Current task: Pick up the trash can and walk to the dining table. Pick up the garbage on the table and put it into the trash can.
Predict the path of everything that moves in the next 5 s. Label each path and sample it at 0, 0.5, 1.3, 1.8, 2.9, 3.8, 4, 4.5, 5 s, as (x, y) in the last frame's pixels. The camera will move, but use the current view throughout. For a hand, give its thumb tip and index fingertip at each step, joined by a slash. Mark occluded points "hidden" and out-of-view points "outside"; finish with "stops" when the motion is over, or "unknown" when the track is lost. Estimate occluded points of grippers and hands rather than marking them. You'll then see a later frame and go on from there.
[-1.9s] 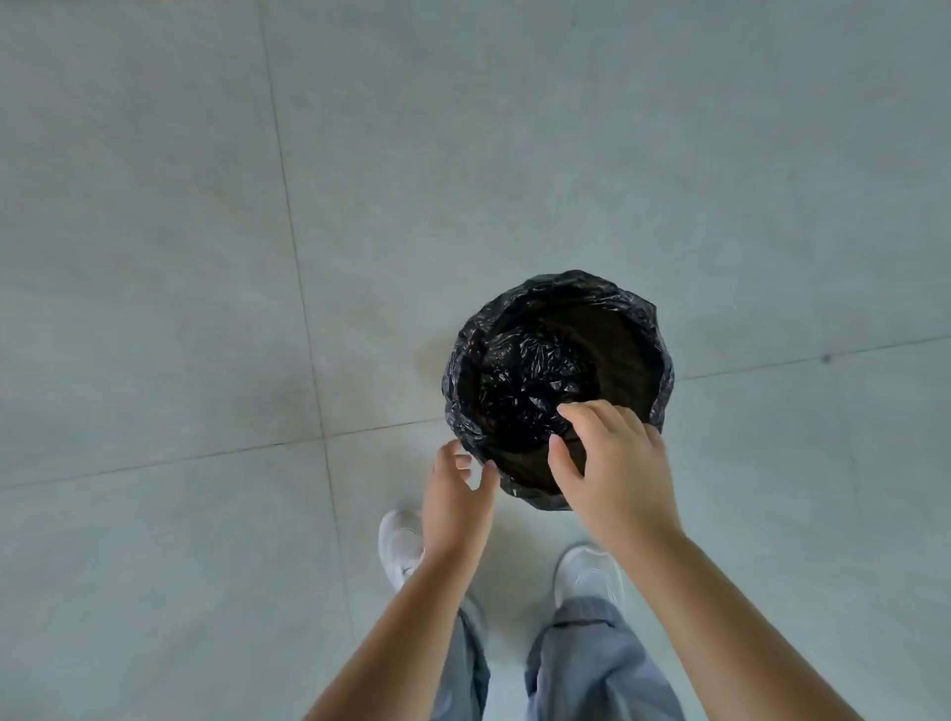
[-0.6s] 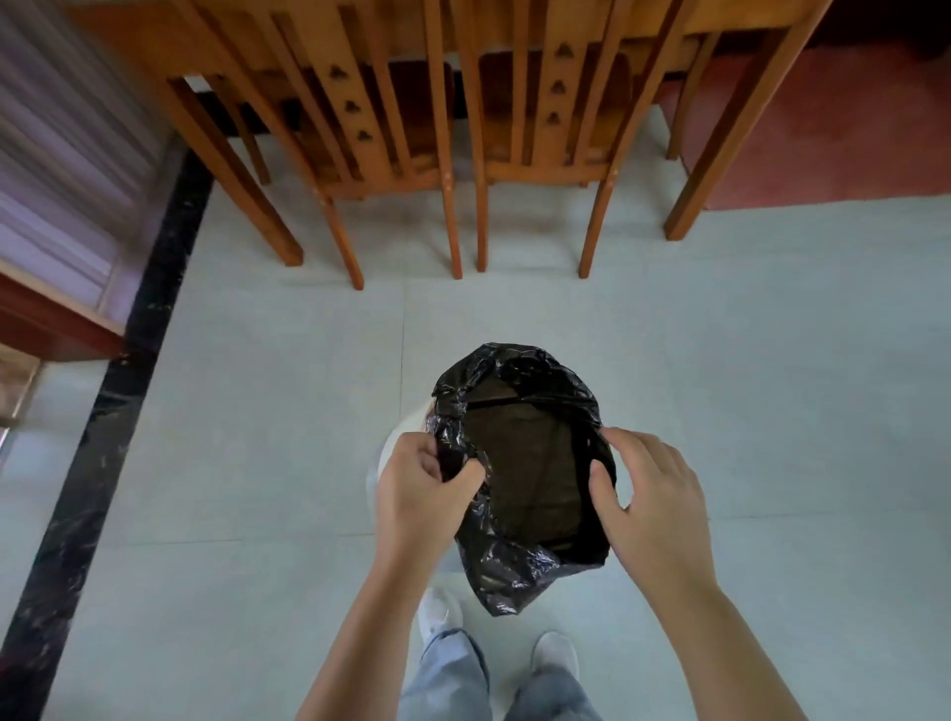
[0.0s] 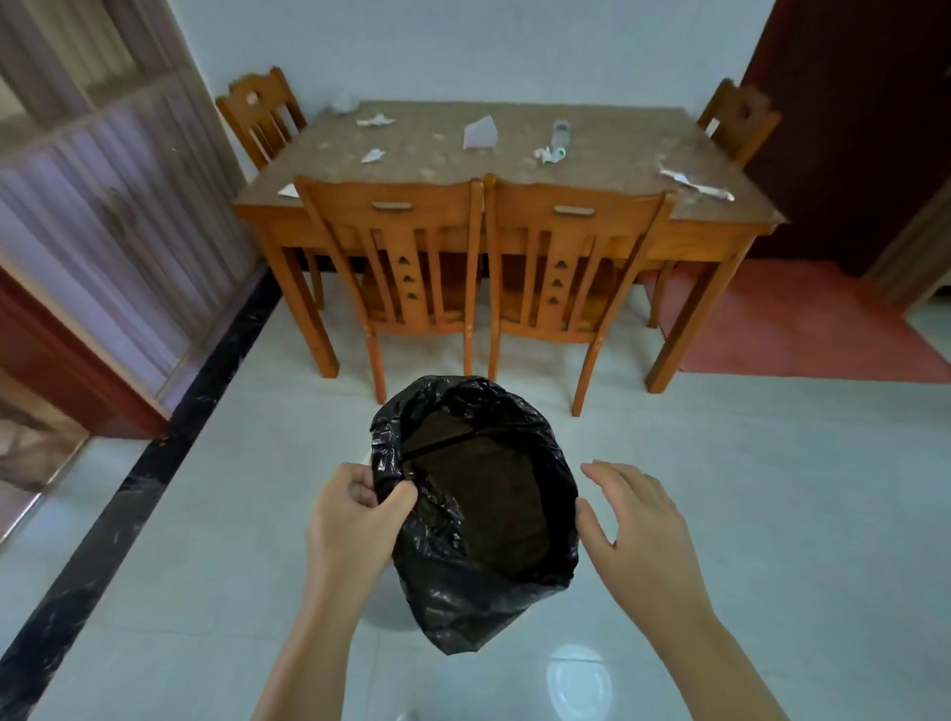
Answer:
trash can with black liner: (473, 502) (425, 401) (644, 200) (698, 68) (699, 88) (718, 86) (719, 84) (723, 90) (709, 85)
long white paper strip: (695, 184) (695, 184) (695, 184) (695, 184) (695, 184) (736, 122) (749, 91) (709, 109) (700, 115)
left hand: (405, 484)/(380, 494) (359, 364)/(338, 369) (648, 176)/(627, 172) (687, 35)/(669, 39) (702, 76)/(690, 82) (709, 76)/(702, 81) (708, 72)/(703, 78) (715, 73)/(705, 82) (692, 78)/(686, 85)
right hand: (579, 501)/(580, 469) (543, 398)/(550, 372) (750, 228)/(753, 212) (768, 135)/(771, 121) (731, 179)/(734, 183) (757, 144)/(760, 141) (773, 118)/(777, 115) (740, 113)/(753, 107) (716, 96)/(711, 94)

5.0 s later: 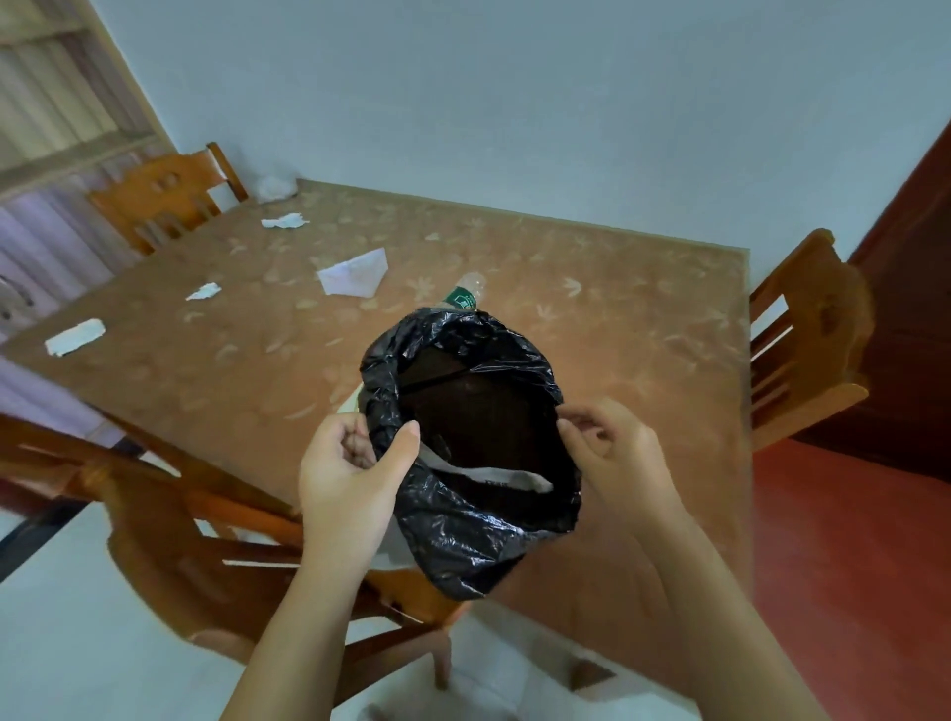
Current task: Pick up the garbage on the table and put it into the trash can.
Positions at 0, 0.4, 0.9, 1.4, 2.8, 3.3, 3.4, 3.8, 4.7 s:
trash can with black liner: (464, 446) (335, 425) outside outside (237, 240) (213, 246) (201, 252) (134, 272) (53, 299)
long white paper strip: (483, 474) (367, 447) (49, 398) (31, 350) (256, 266) (233, 275) (221, 281) (156, 302) (63, 325)
plastic bottle with green label: (464, 296) (464, 296) (464, 296) (464, 296) (459, 313) (430, 302) (411, 290) (300, 281) (184, 339)
left hand: (408, 424)/(381, 444) (267, 420)/(239, 450) outside outside (232, 233)/(212, 236) (192, 232)/(183, 249) (174, 232)/(172, 248) (111, 251)/(105, 265) (33, 286)/(17, 297)
right hand: (560, 421)/(552, 411) (522, 441)/(527, 418) (280, 453)/(294, 425) (244, 413)/(260, 390) (414, 342)/(430, 346) (388, 326)/(399, 331) (366, 321)/(374, 323) (252, 322)/(253, 316) (148, 321)/(150, 314)

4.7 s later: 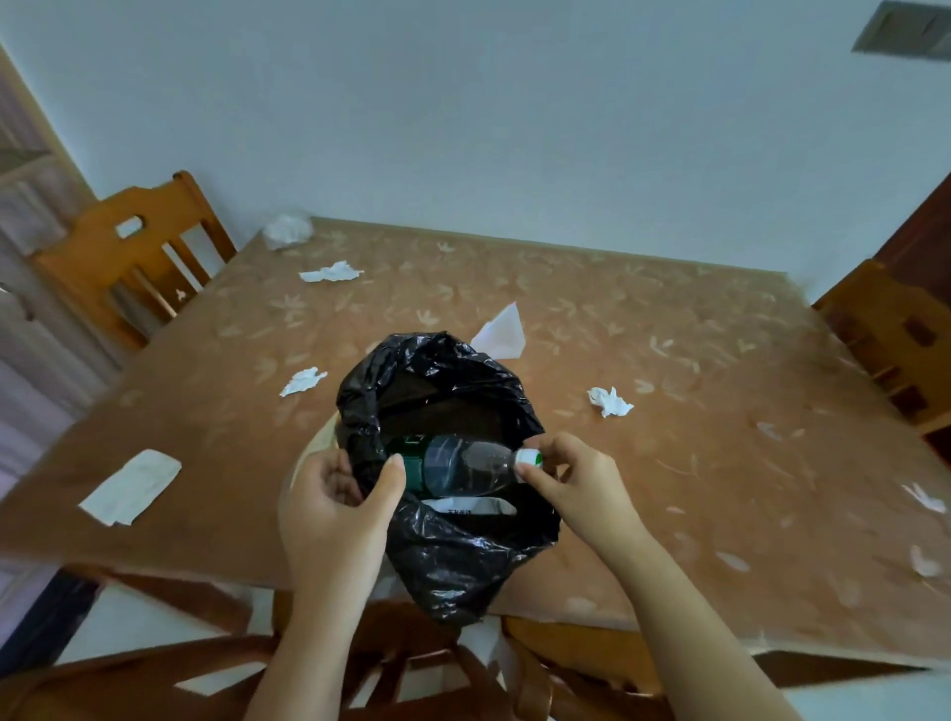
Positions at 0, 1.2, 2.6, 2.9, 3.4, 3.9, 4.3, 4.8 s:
trash can with black liner: (441, 470) (511, 329) (449, 452) (395, 481) outside outside outside outside
long white paper strip: (468, 505) (527, 354) (470, 488) (369, 516) (91, 538) outside outside outside
plastic bottle with green label: (453, 465) (533, 327) (471, 449) (409, 467) (34, 493) outside outside outside
crumpled white tissue: (609, 401) (604, 400) (550, 434) (440, 487) hidden hidden hidden hidden
left hand: (393, 456)/(368, 478) (490, 319)/(469, 331) (395, 447)/(372, 461) (321, 480)/(298, 502) outside unknown
right hand: (517, 464)/(521, 452) (600, 393)/(613, 388) (563, 433)/(567, 437) (470, 452)/(460, 443) (379, 435)/(373, 414) outside outside (84, 480)/(85, 467)

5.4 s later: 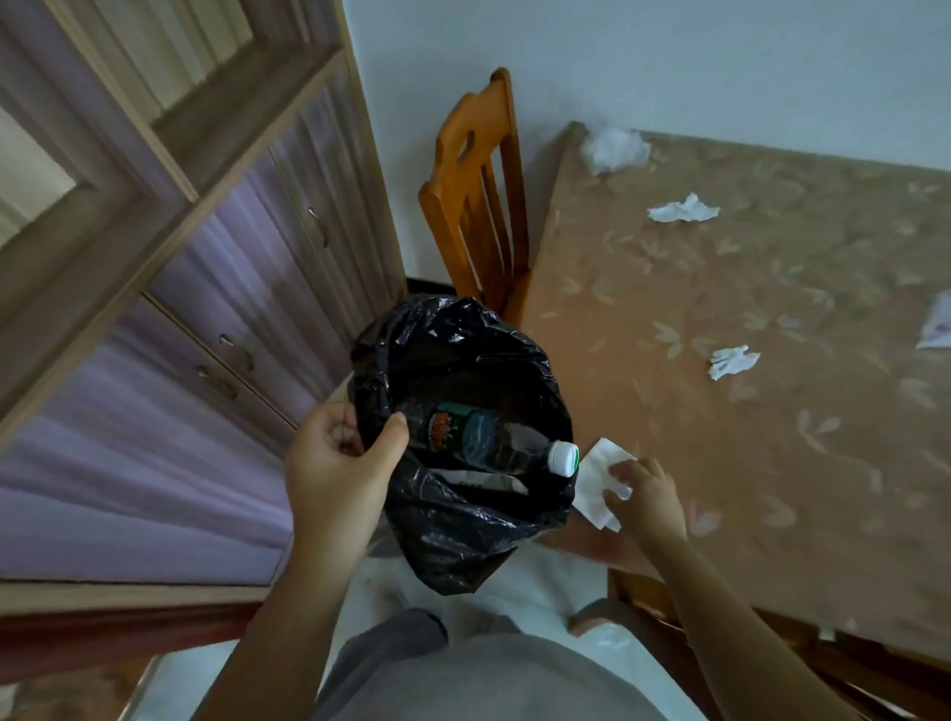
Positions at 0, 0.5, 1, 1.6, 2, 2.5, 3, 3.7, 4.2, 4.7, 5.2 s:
trash can with black liner: (461, 439) (438, 390) (424, 374) (341, 351) (407, 298) (571, 181) (626, 144) (722, 120) (736, 119) (717, 115) (733, 109)
long white paper strip: (480, 480) (455, 435) (440, 420) (350, 394) (412, 334) (572, 213) (618, 174) (712, 143) (727, 142) (704, 141) (722, 139)
plastic bottle with green label: (483, 440) (460, 397) (446, 380) (356, 355) (429, 307) (594, 192) (639, 158) (736, 132) (751, 130) (732, 128) (744, 117)
flat folded white napkin: (602, 483) (589, 486) (545, 366) (313, 356) (389, 302) (552, 183) (609, 146) (707, 123) (720, 120) (702, 116) (719, 113)
small crumpled white tissue: (733, 361) (733, 361) (733, 361) (733, 361) (733, 361) (733, 361) (733, 361) (735, 358) (721, 364) (791, 263) hidden
left hand: (396, 416)/(377, 431) (382, 359)/(358, 373) (371, 336)/(352, 347) (300, 313)/(281, 318) (389, 266)/(373, 268) (558, 155)/(542, 151) (620, 121)/(598, 119) (721, 106)/(705, 101) (731, 96)/(710, 105) (718, 95)/(700, 92) (739, 90)/(721, 84)
right hand: (610, 494)/(611, 472) (610, 489)/(608, 481) (575, 377)/(574, 371) (435, 329)/(437, 314) (541, 341)/(549, 329) (676, 287)/(684, 284) (698, 311)/(703, 304) (725, 347)/(746, 360) (721, 363)/(715, 358) (782, 260)/(779, 252) (754, 175)/(762, 156)

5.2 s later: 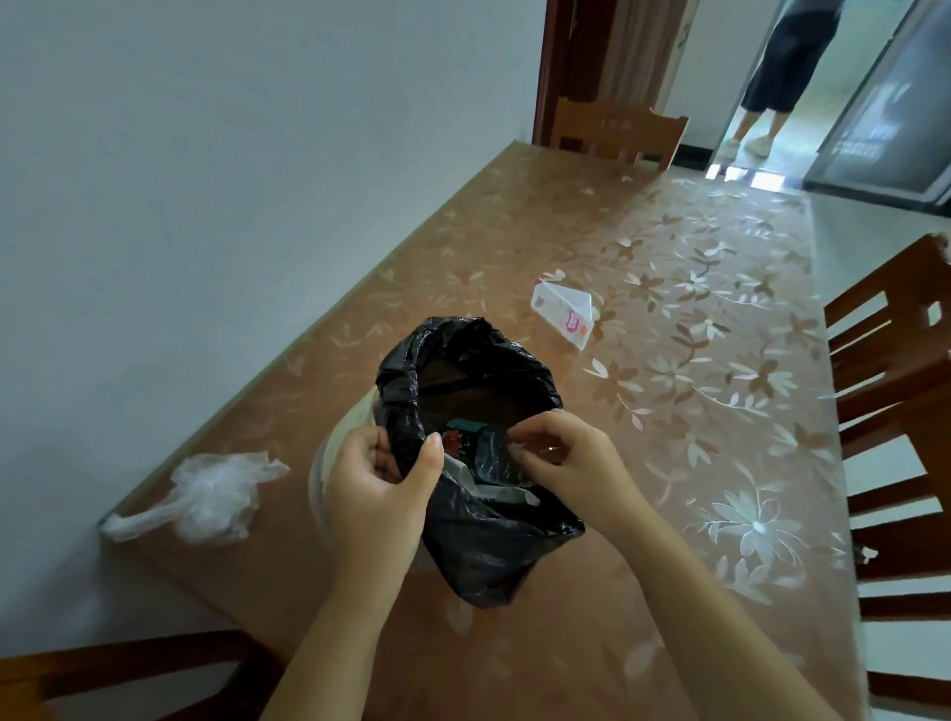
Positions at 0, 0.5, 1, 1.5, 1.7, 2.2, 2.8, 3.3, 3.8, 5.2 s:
trash can with black liner: (461, 455) (483, 333) (495, 301) (503, 318) (502, 339) (455, 438) (387, 490) (186, 543) outside (17, 565)
long white paper strip: (507, 495) (514, 363) (520, 322) (530, 341) (533, 364) (493, 476) (382, 525) (259, 579) (28, 663) (100, 588)
plastic bottle with green label: (484, 452) (512, 337) (516, 299) (525, 316) (528, 338) (487, 440) (371, 482) (242, 529) (5, 610) (76, 545)
flat folded white napkin: (458, 474) (477, 349) (486, 312) (491, 330) (488, 353) (437, 459) hidden hidden hidden hidden
clear package with pink label: (565, 312) (565, 312) (564, 312) (572, 326) (576, 337) (578, 370) (412, 471) (218, 557) (14, 634) (69, 595)
long crumpled white tissue: (374, 445) (374, 445) (374, 445) (374, 445) (374, 445) (374, 445) (374, 445) (374, 445) (374, 445) (376, 474)
left hand: (433, 432)/(408, 447) (457, 315)/(435, 328) (465, 290)/(450, 296) (464, 305)/(449, 310) (459, 324)/(441, 333) (400, 420)/(378, 428) (332, 472)/(308, 483) (94, 544)/(60, 567) outside outside
right hand: (516, 450)/(508, 438) (599, 346)/(601, 341) (587, 323)/(592, 318) (604, 342)/(601, 337) (610, 360)/(608, 357) (630, 420)/(632, 419) (476, 477)/(464, 475) (368, 498)/(341, 498) (348, 493)/(338, 483) (380, 498)/(375, 495)

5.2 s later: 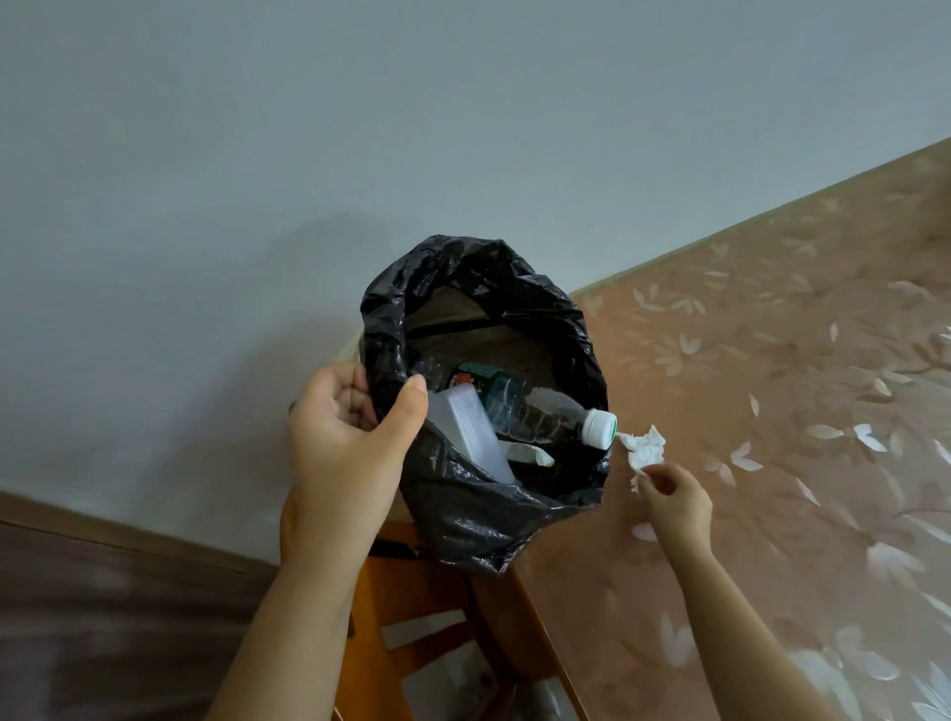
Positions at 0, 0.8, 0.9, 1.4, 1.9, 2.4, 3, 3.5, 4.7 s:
trash can with black liner: (480, 398) (510, 468) (500, 474) (376, 445) (325, 397) (352, 384) (402, 403) (547, 457) (608, 555)
long white paper strip: (525, 453) (561, 538) (552, 544) hidden hidden hidden hidden hidden hidden
plastic bottle with green label: (520, 407) (563, 482) (553, 493) (477, 461) (417, 398) (441, 391) (490, 411) (641, 484) hidden
clear package with pink label: (468, 431) (488, 495) (478, 502) (355, 482) (312, 425) (340, 420) (384, 434) (524, 477) (578, 563)
long crumpled white tissue: (643, 452) (593, 402) (541, 416) (430, 448) (370, 400) (398, 394) (445, 412) (586, 473) (659, 576)
crumpled translucent plastic bag: (530, 390) (530, 390) (530, 390) (530, 390) (530, 390) (526, 381) (575, 422) (727, 464) (630, 468)
left hand: (416, 380)/(396, 380) (435, 433)/(414, 435) (420, 441)/(402, 440) (281, 425)/(259, 409) (249, 376)/(222, 389) (263, 369)/(239, 381) (316, 380)/(300, 386) (472, 407)/(457, 410) (533, 490)/(515, 497)
right hand: (643, 479)/(639, 473) (640, 414)/(645, 419) (591, 424)/(592, 425) (558, 372)/(552, 377) (556, 382)/(556, 370) (554, 392)/(554, 385) (586, 374)/(582, 368) (755, 393)/(751, 385) (695, 511)/(686, 479)

